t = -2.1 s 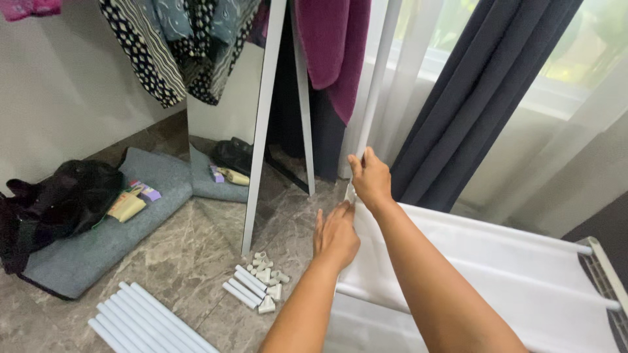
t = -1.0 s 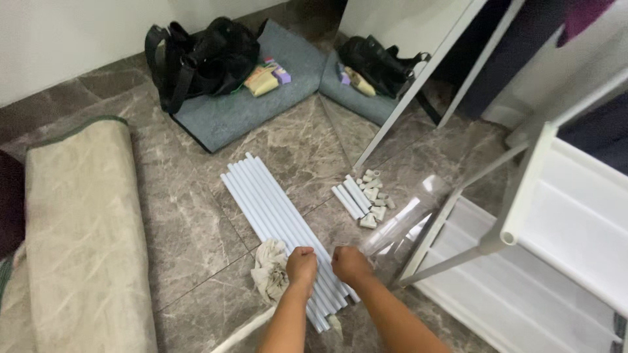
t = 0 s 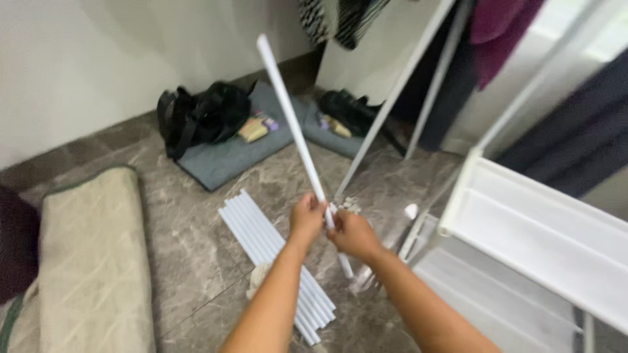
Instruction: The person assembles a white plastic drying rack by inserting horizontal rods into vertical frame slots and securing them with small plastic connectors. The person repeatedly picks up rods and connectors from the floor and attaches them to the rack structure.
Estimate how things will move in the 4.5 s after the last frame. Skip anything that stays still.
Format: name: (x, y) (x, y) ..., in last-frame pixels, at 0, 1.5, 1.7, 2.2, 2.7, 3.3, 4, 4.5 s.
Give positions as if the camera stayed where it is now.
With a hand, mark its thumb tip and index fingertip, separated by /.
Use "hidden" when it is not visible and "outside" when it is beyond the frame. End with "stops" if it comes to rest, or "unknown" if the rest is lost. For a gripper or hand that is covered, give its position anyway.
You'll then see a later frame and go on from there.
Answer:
long white rod: (302, 152) (609, 98) (612, 99) (590, 94) (584, 56) (569, 76) (587, 46) (587, 46)
left hand: (327, 199)/(327, 200) (435, 235)/(431, 226) (435, 234)/(430, 226) (435, 235)/(430, 226) (462, 212)/(454, 203) (461, 218)/(455, 207) (360, 200)/(361, 195) (298, 266)/(299, 262)
right hand: (331, 233)/(334, 226) (482, 188)/(483, 182) (482, 190)/(485, 185) (476, 192)/(481, 186) (465, 195)/(470, 189) (467, 189)/(474, 185) (379, 221)/(378, 217) (321, 269)/(322, 267)

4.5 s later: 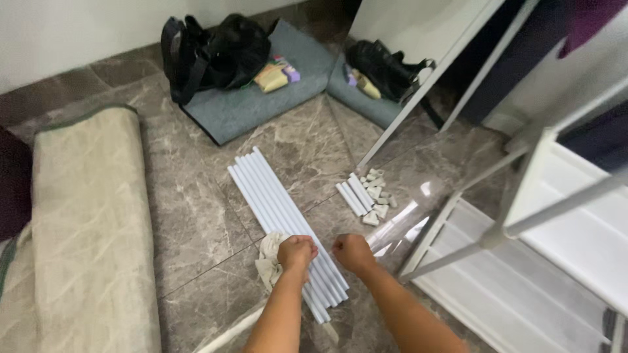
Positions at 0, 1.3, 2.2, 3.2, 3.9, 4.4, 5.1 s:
long white rod: (300, 218) outside hidden outside outside outside hidden
left hand: (310, 243)/(312, 239) (405, 185)/(388, 167) outside outside outside outside outside
right hand: (336, 249)/(336, 246) (399, 238)/(409, 212) outside outside outside outside outside

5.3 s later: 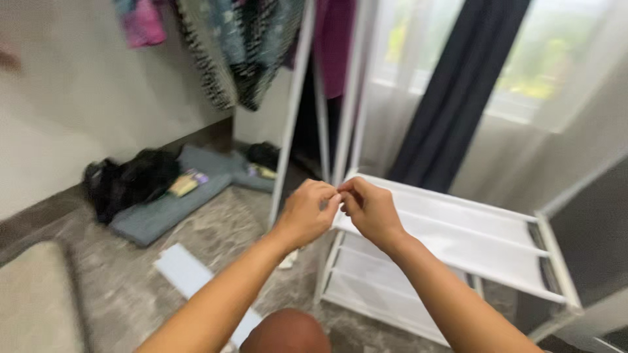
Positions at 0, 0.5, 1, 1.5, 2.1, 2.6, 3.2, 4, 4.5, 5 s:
long white rod: (227, 285) (227, 285) (227, 285) (226, 262) (239, 115) (617, 113) outside outside outside outside
left hand: (338, 199)/(337, 200) (226, 261)/(227, 266) (221, 293)/(223, 292) (222, 287)/(225, 286) (276, 181)/(277, 173) (569, 180)/(559, 178) (567, 315)/(572, 299) (568, 319)/(581, 304) (566, 320)/(579, 305) (565, 321)/(574, 306)
right hand: (343, 194)/(342, 193) (244, 259)/(244, 257) (250, 300)/(253, 296) (260, 297)/(262, 287) (284, 215)/(285, 198) (525, 216)/(540, 216) outside outside (627, 275)/outside (614, 280)/outside

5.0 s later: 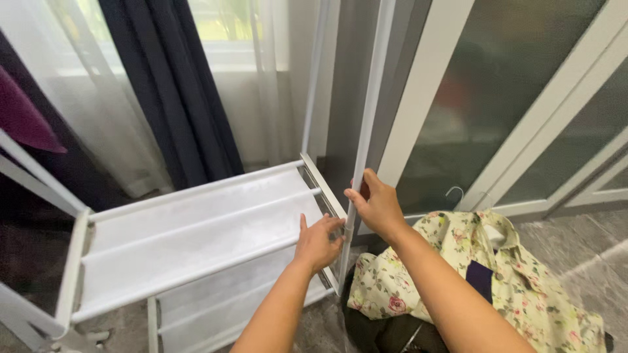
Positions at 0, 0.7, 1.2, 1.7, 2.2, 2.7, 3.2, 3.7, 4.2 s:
long white rod: (369, 108) (362, 93) hidden hidden hidden hidden hidden hidden hidden
left hand: (342, 239)/(345, 221) (192, 248)/(196, 234) outside outside outside outside outside outside outside
right hand: (347, 191)/(358, 186) (197, 236)/(191, 234) outside outside outside outside outside outside outside

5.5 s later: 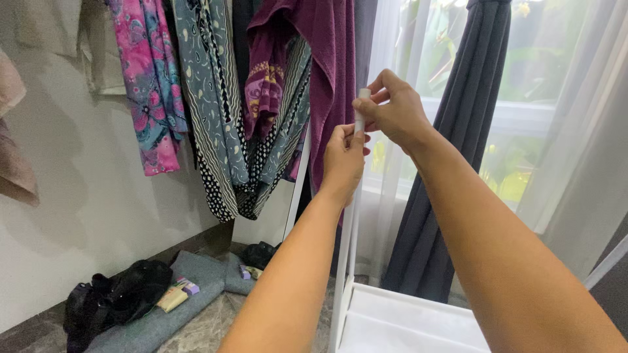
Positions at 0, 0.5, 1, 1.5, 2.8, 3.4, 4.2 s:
long white rod: (346, 226) (346, 231) (347, 232) (346, 239) (353, 230) stops
white plastic connector: (363, 104) (362, 114) (365, 117) stops
left hand: (363, 133)/(364, 130) (363, 129)/(362, 130) (366, 136)/(365, 133) (365, 140)/(362, 137) (359, 190)/(360, 178) (275, 338)/(278, 334) outside
right hand: (357, 101)/(368, 97) (357, 111)/(370, 107) (358, 115)/(371, 107) (350, 121)/(372, 116) (355, 167)/(376, 145) (288, 333)/(288, 331) outside

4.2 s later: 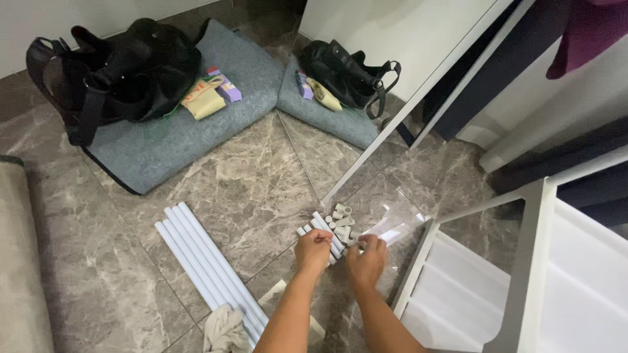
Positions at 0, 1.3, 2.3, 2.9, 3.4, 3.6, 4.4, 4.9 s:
long white rod: (592, 167) (592, 167) (592, 167) (592, 167) (595, 35) (616, 29) outside outside
white plastic connector: (357, 244) (334, 162) hidden hidden hidden hidden hidden hidden
left hand: (328, 240)/(331, 236) (313, 151)/(327, 161) unknown
right hand: (355, 247)/(363, 239) (350, 174)/(347, 157) unknown

